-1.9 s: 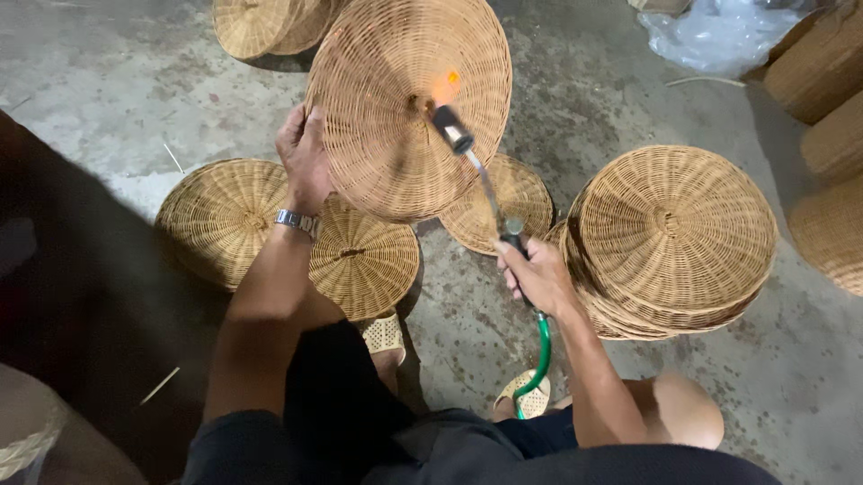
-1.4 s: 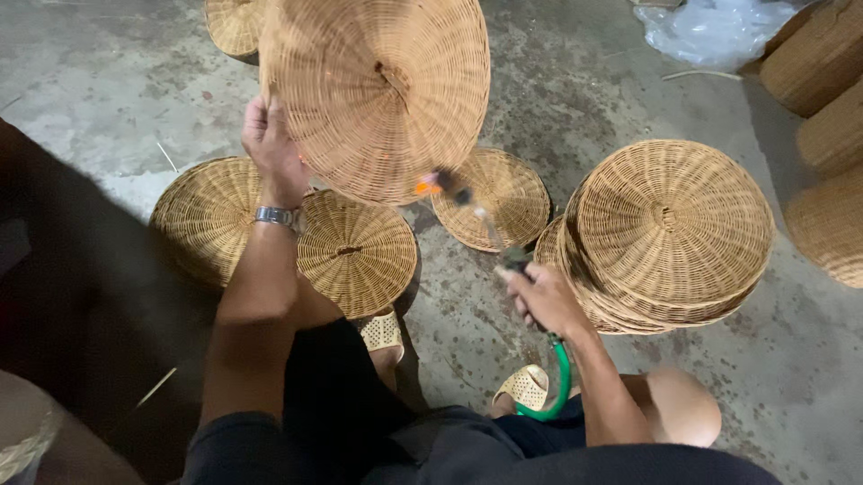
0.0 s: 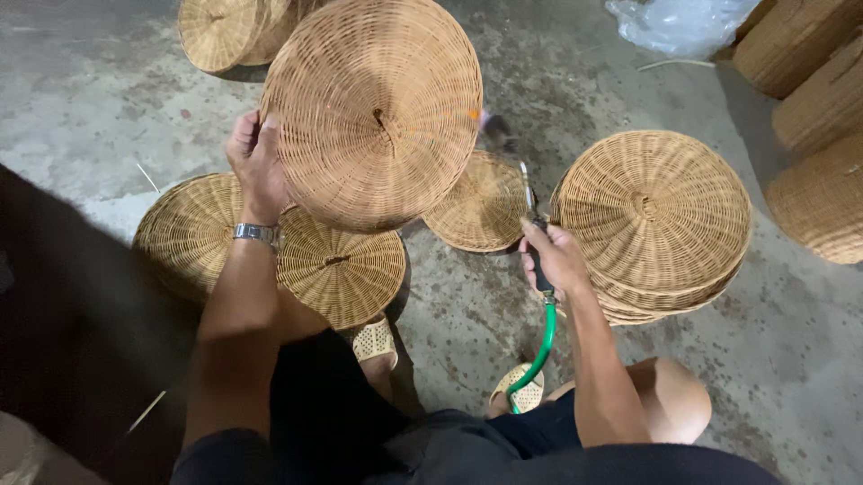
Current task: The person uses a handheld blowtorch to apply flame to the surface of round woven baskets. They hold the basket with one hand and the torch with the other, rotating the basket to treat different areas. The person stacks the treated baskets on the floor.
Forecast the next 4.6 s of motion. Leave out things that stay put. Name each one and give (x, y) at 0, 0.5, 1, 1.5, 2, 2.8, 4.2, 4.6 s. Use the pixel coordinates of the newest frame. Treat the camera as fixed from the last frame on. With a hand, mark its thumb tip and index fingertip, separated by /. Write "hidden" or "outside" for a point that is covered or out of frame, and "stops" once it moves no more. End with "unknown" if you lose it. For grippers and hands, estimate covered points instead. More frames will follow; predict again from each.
round woven basket lid: (372, 115) (378, 127) (375, 134) (378, 150) (384, 161) (391, 163) (409, 224) (419, 173)
blowtorch with green hose: (530, 202) (537, 175) (537, 188) (531, 193) (523, 195) (480, 218) (572, 212) (500, 204)
left hand: (270, 121)/(276, 115) (278, 126)/(281, 124) (283, 127)/(286, 119) (292, 127)/(291, 136) (313, 133)/(309, 136) (323, 130)/(319, 133) (385, 179)/(392, 178) (348, 155)/(359, 155)
right hand: (525, 228)/(525, 254) (538, 198)/(538, 222) (543, 207)/(541, 227) (544, 223)/(539, 242) (515, 224)/(519, 249) (482, 246)/(492, 267) (566, 245)/(562, 263) (494, 245)/(501, 269)

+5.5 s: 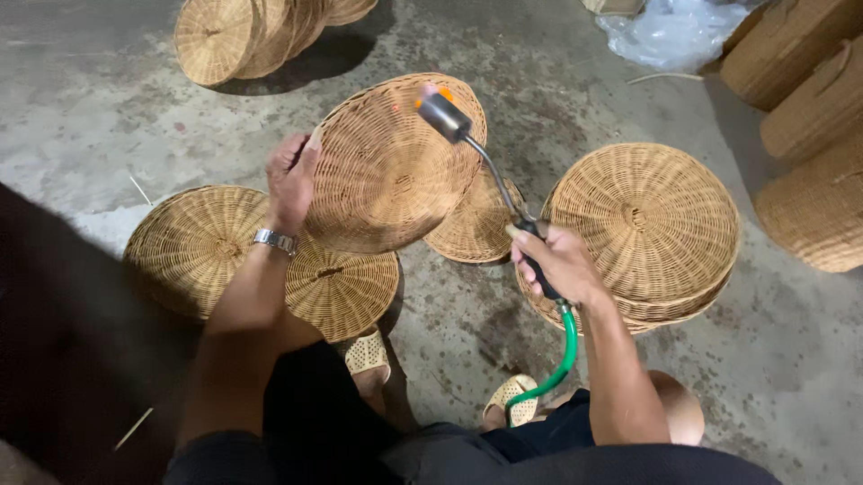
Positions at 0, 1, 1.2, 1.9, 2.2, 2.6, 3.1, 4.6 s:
round woven basket lid: (394, 163) (383, 135) (381, 144) (360, 119) (359, 114) (349, 96) (337, 95) (353, 103)
blowtorch with green hose: (510, 201) (506, 215) (537, 156) (549, 186) (550, 172) (500, 214) (512, 240) (528, 202)
left hand: (315, 139)/(319, 149) (277, 132)/(285, 128) (276, 131)/(284, 127) (235, 128)/(249, 122) (231, 129)/(248, 124) (228, 127)/(245, 119) (221, 131)/(233, 122) (237, 122)/(250, 117)
right hand: (517, 232)/(522, 257) (515, 257)/(520, 277) (543, 198)/(548, 221) (560, 222)/(567, 247) (557, 211)/(563, 237) (512, 253)/(519, 276) (523, 271)/(529, 295) (531, 235)/(531, 260)

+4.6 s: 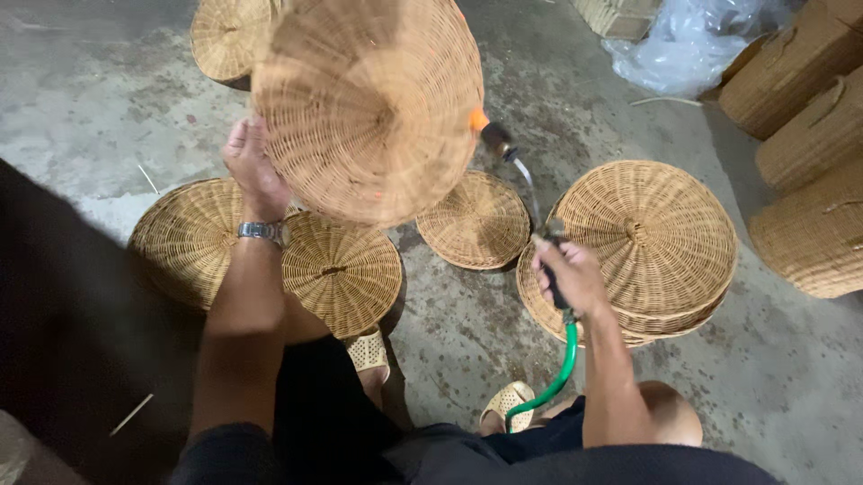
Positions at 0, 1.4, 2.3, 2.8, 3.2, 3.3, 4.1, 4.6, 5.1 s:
round woven basket lid: (368, 105) (475, 233) (422, 202) (424, 141) (394, 107) (390, 104) (390, 109) (397, 127) (396, 138)
blowtorch with green hose: (535, 209) (535, 154) (494, 229) (497, 227) (481, 265) (480, 270) (531, 222) (520, 224) (524, 250)
left hand: (254, 119)/(267, 114) (420, 205)/(418, 148) (377, 178)/(385, 174) (347, 141)/(349, 138) (303, 117)/(308, 110) (296, 115)/(302, 109) (287, 118)/(292, 109) (301, 123)/(306, 118) (304, 127)/(308, 120)
right hand: (538, 241)/(537, 266) (525, 222)/(544, 200) (510, 260)/(514, 282) (495, 272)/(501, 293) (490, 299)/(499, 316) (490, 301)/(499, 317) (537, 254)/(538, 277) (527, 262)/(530, 284) (529, 274)/(537, 295)

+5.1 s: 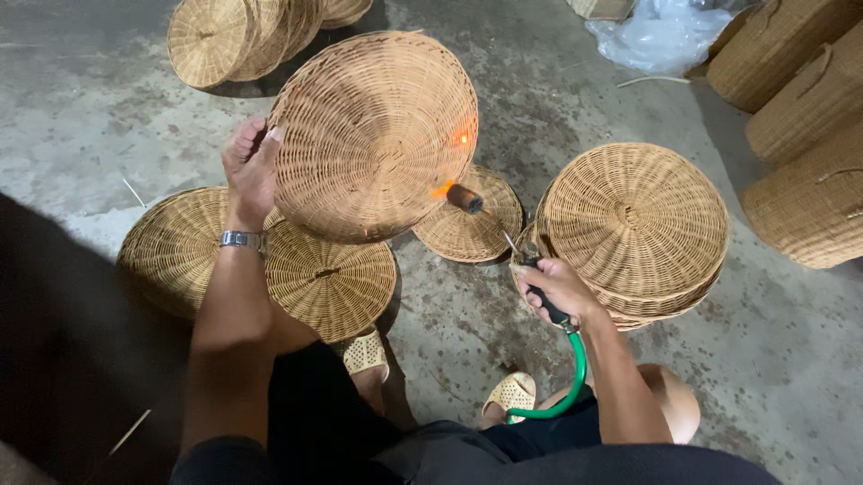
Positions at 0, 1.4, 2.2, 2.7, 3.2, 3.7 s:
round woven basket lid: (374, 137) (374, 178) (380, 152) (371, 165) (361, 165) (366, 145)
blowtorch with green hose: (511, 242) (483, 198) (476, 237) (485, 166) (478, 182) (529, 162)
left hand: (278, 132)/(281, 124) (325, 147)/(316, 150) (305, 136)/(308, 132) (320, 147)/(315, 132) (312, 148)/(307, 133) (272, 136)/(274, 131)
right hand: (517, 267)/(527, 287) (493, 231)/(501, 253) (478, 273)/(488, 291) (485, 212)/(498, 233) (488, 218)/(500, 235) (534, 205)/(543, 224)

